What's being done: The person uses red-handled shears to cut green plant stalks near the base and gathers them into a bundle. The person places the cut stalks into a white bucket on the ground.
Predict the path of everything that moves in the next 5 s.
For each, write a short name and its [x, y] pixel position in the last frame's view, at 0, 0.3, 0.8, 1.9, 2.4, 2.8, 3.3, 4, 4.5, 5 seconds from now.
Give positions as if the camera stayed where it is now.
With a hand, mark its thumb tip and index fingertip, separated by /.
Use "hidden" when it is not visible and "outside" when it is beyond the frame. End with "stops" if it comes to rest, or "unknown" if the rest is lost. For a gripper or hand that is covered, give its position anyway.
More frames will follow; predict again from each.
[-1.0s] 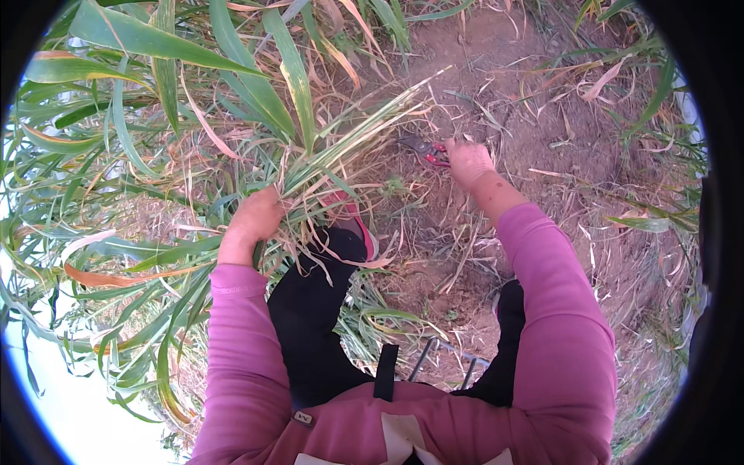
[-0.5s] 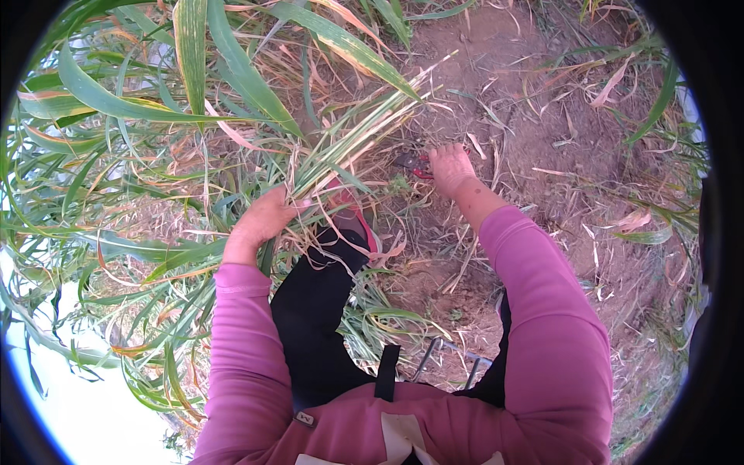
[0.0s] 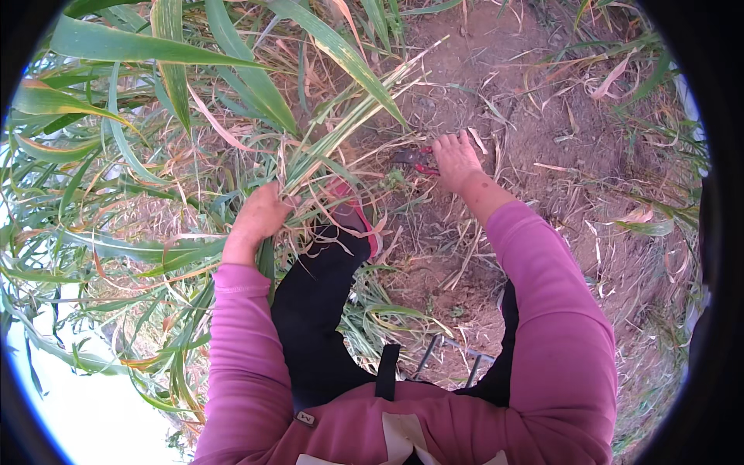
red-handled shears: [421, 162] [421, 155] [407, 168] [422, 142] [432, 175] [432, 171] [403, 165] [430, 149] [487, 166] [546, 254]
bundle of green plant stalks: [301, 170] [304, 182] [298, 180] [295, 174] [297, 168] [292, 167] [288, 164] [268, 152] [310, 171] [164, 312]
left hand: [298, 200]/[281, 196] [298, 208]/[284, 205] [294, 207]/[282, 202] [295, 196]/[282, 193] [298, 192]/[285, 188] [294, 190]/[286, 186] [294, 185]/[290, 181] [287, 181]/[279, 160] [300, 216]/[293, 193] [148, 344]/[145, 327]
right hand: [444, 166]/[439, 146] [445, 156]/[440, 139] [421, 168]/[419, 158] [439, 162]/[443, 140] [454, 183]/[450, 159] [450, 181]/[448, 167] [424, 170]/[419, 152] [441, 164]/[452, 145] [506, 187]/[514, 160] [557, 286]/[578, 257]

